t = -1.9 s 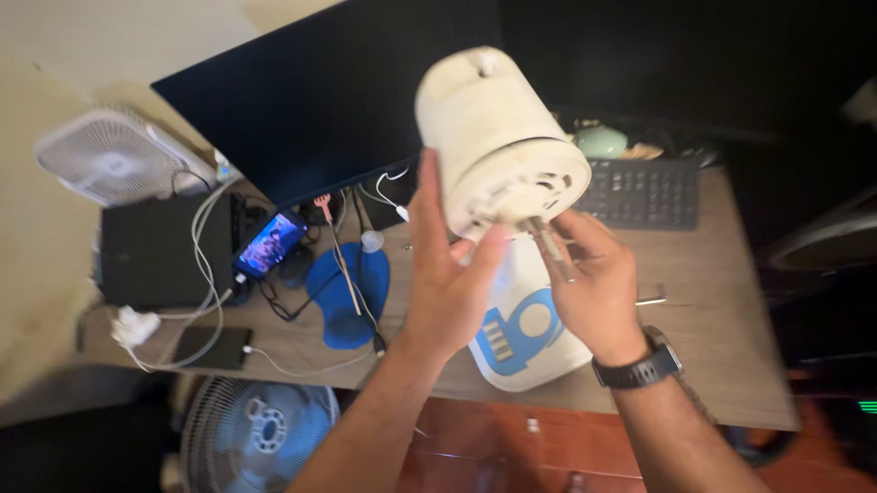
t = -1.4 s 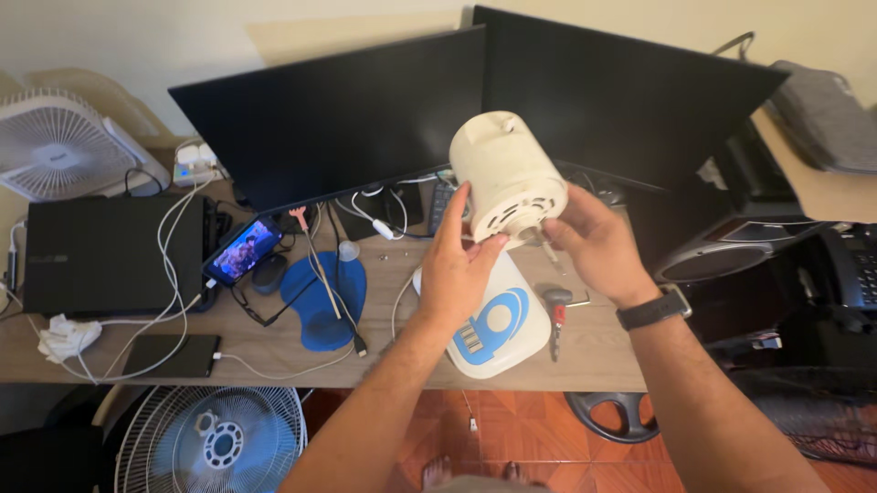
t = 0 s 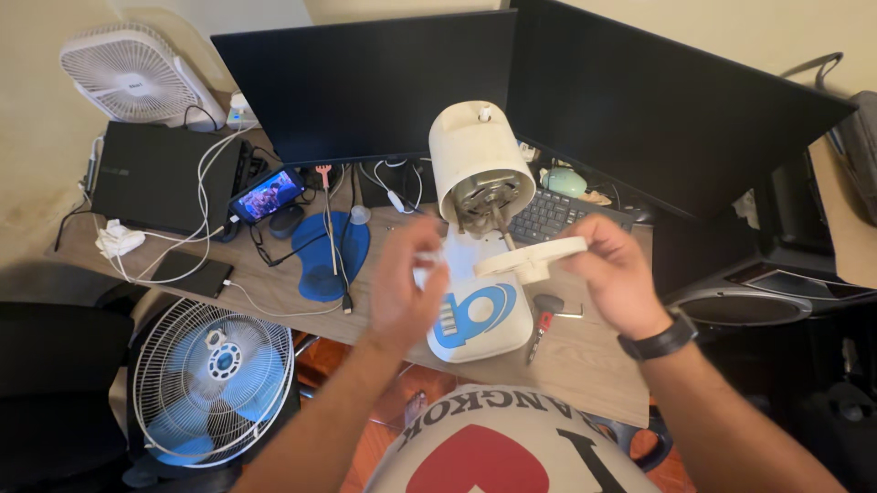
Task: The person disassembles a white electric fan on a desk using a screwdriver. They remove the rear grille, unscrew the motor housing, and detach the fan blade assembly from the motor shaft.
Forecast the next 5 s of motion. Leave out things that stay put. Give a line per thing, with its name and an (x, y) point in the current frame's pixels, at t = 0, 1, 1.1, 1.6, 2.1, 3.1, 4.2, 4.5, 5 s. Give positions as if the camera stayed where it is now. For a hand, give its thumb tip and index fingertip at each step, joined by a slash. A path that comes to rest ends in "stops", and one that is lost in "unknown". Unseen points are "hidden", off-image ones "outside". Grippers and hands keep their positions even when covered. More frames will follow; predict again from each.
round white vented motor cover: (532, 257) (563, 244) (567, 242) (534, 270) (528, 273) (501, 240) (494, 207) (490, 201) (494, 197)
left hand: (447, 261)/(434, 214) (458, 198)/(453, 171) (463, 211)/(455, 180) (462, 223)/(462, 213) (457, 227)/(456, 221) (480, 272)/(464, 201) (464, 216)/(459, 177) (465, 211)/(454, 164) (470, 207)/(459, 168)
right hand: (562, 255)/(564, 246) (547, 161)/(534, 198) (552, 155)/(538, 199) (511, 211)/(504, 215) (508, 216)/(507, 216) (538, 233)/(529, 229) (527, 210)/(538, 197) (520, 200)/(537, 190) (522, 187)/(535, 181)

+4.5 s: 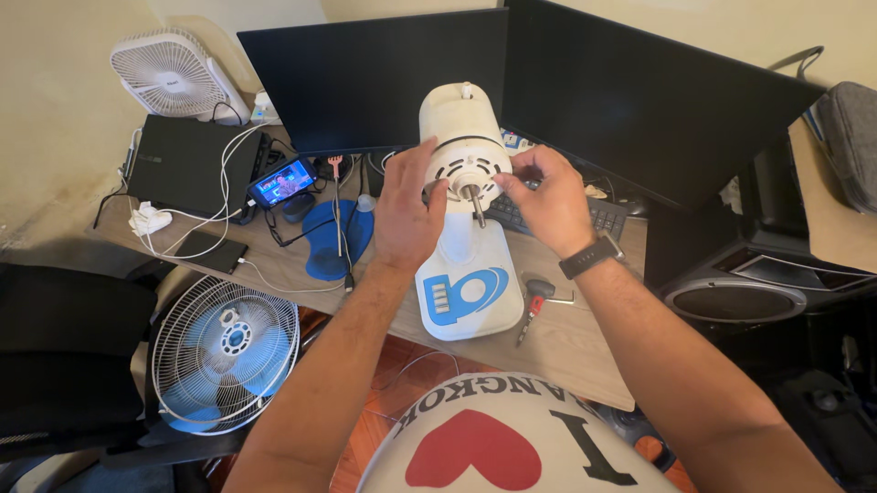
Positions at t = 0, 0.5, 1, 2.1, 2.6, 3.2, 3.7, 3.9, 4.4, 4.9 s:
white fan body with cylindrical motor housing: (459, 116) (458, 117) (461, 116) (504, 132) stops
round white vented motor cover: (469, 178) (473, 175) (473, 175) (484, 174) (491, 174) (488, 177) stops
left hand: (444, 186)/(432, 140) (448, 183)/(437, 144) (448, 176)/(440, 130) (465, 170)/(463, 131) (473, 170)/(466, 132) (473, 170)/(465, 132) (465, 166)/(458, 134) stops
right hand: (499, 179)/(515, 169) (501, 167)/(514, 162) (500, 165)/(505, 147) (499, 184)/(520, 145) stops

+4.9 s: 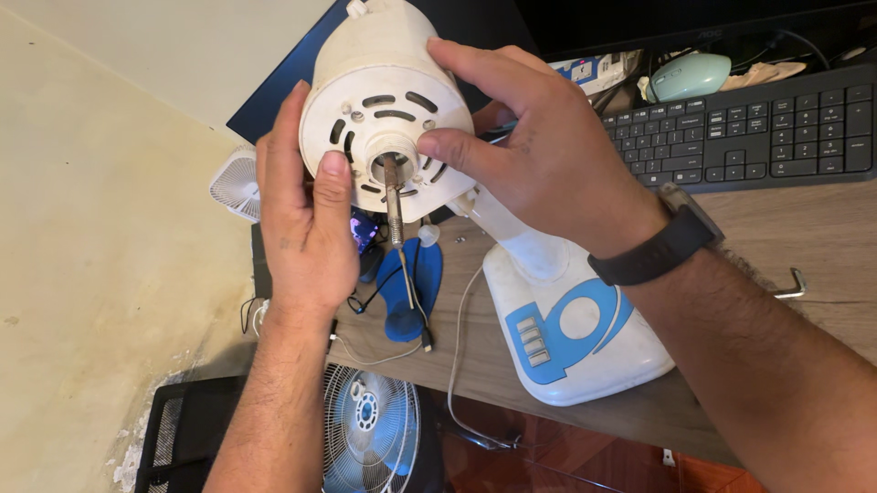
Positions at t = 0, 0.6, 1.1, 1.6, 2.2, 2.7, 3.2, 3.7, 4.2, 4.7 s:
white fan body with cylindrical motor housing: (375, 37) (374, 27) (375, 33) (386, 46) (399, 46) (412, 75) (426, 88) (377, 58) (372, 49) (344, 50)
round white vented motor cover: (388, 145) (385, 132) (390, 137) (391, 145) (394, 145) (381, 135) (395, 135) (407, 158) (403, 156) (383, 157)
small metal screw: hidden hidden hidden hidden hidden hidden hidden hidden (398, 119) (363, 138)
left hand: (337, 154)/(302, 96) (337, 138)/(301, 85) (351, 143)/(308, 63) (368, 135)/(340, 61) (369, 134)/(350, 61) (382, 151)/(362, 87) (393, 156)/(374, 93) (387, 155)/(356, 68) (387, 152)/(355, 59) (388, 153)/(345, 57)
right hand: (427, 151)/(434, 48) (423, 137)/(433, 36) (424, 138)/(432, 43) (496, 147)/(512, 58) (727, 260)/(740, 235) (825, 275)/(840, 252) (683, 313)/(683, 299) (690, 301)/(685, 287) (418, 132)/(418, 107) (384, 147)/(371, 125)

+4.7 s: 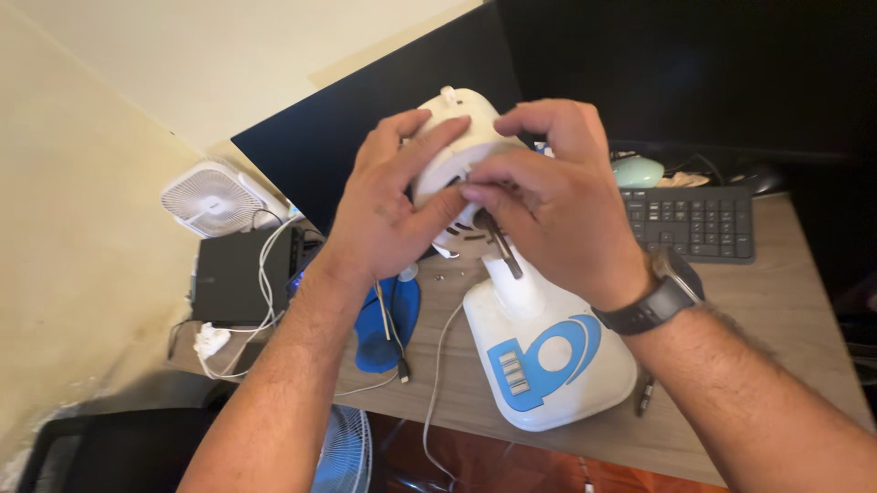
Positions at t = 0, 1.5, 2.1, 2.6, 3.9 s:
white fan body with cylindrical motor housing: (459, 120) (425, 140) (424, 142) (427, 140) (435, 139)
round white vented motor cover: (466, 200) (450, 218) (448, 214) (460, 210) (473, 203)
left hand: (467, 197)/(460, 125) (458, 235)/(451, 152) (459, 227)/(445, 148) (457, 223)/(448, 151) (464, 210)/(446, 143)
right hand: (479, 193)/(482, 177) (465, 210)/(463, 165) (466, 202)/(466, 162) (475, 206)/(478, 152) (639, 271)/(649, 250)

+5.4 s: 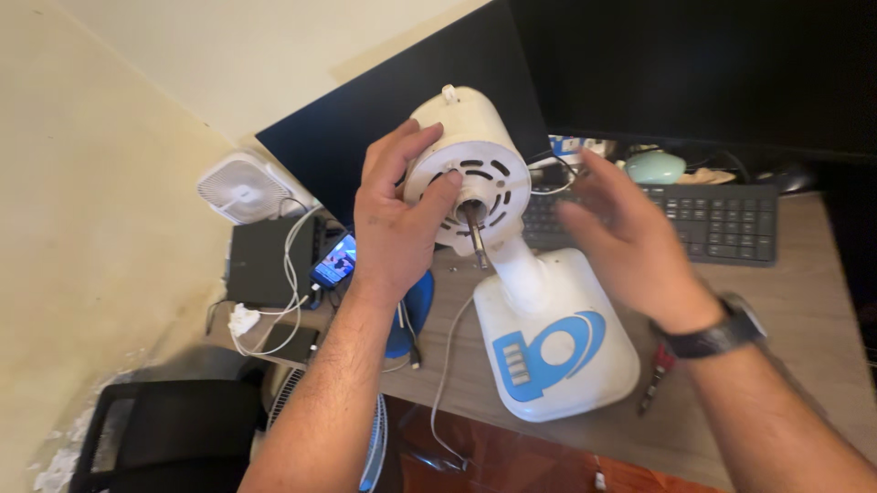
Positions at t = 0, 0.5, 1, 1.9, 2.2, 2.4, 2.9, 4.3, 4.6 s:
white fan body with cylindrical motor housing: (460, 120) (479, 127) (486, 101) (442, 139) (496, 190) (489, 171) (435, 165) (444, 161) (446, 160)
round white vented motor cover: (469, 194) (483, 194) (467, 167) (439, 159) (486, 207) (496, 227) (478, 225) (488, 212) (491, 212)
red and black T-handle screwdriver: (662, 359) (662, 359) (662, 359) (662, 359) (659, 354) (651, 358) (620, 276) (461, 345) (462, 341)
left hand: (456, 182)/(440, 134) (465, 181)/(452, 137) (448, 146)/(438, 105) (445, 164)/(439, 138) (455, 196)/(454, 185) (476, 216)/(466, 175) (475, 215)/(460, 170) (484, 214)/(466, 164) (485, 213)/(468, 160)
right hand: (573, 221)/(589, 164) (608, 303)/(614, 273) (479, 221)/(528, 146) (471, 225)/(512, 159) (658, 328)/(687, 314) (644, 363)/(669, 341) (678, 242)/(672, 219) (545, 327)/(597, 324) (544, 326)/(595, 323)

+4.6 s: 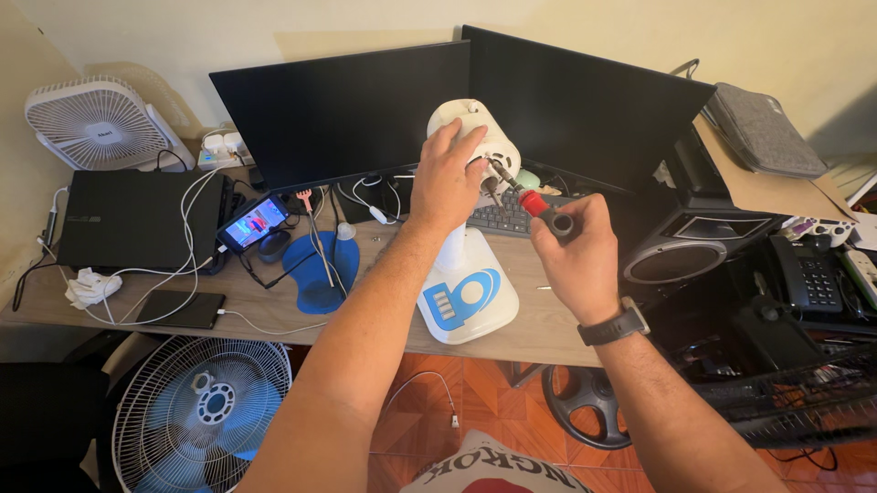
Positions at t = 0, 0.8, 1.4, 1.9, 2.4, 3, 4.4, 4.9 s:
red and black T-handle screwdriver: (536, 204) (523, 212) (518, 201) (526, 202) (532, 205) stops
left hand: (485, 165)/(484, 128) (481, 164)/(483, 129) (487, 162)/(485, 130) (491, 167)/(484, 131) (501, 172)/(484, 131) (498, 171)/(486, 129) (489, 163)/(490, 132) (497, 177)/(504, 149)
right hand: (536, 224)/(564, 219) (521, 221)/(526, 210) (527, 231)/(519, 202) (540, 209)/(530, 199) (545, 216)/(547, 209) (543, 217)/(545, 204) (551, 193)/(533, 197) (539, 199)/(529, 197)

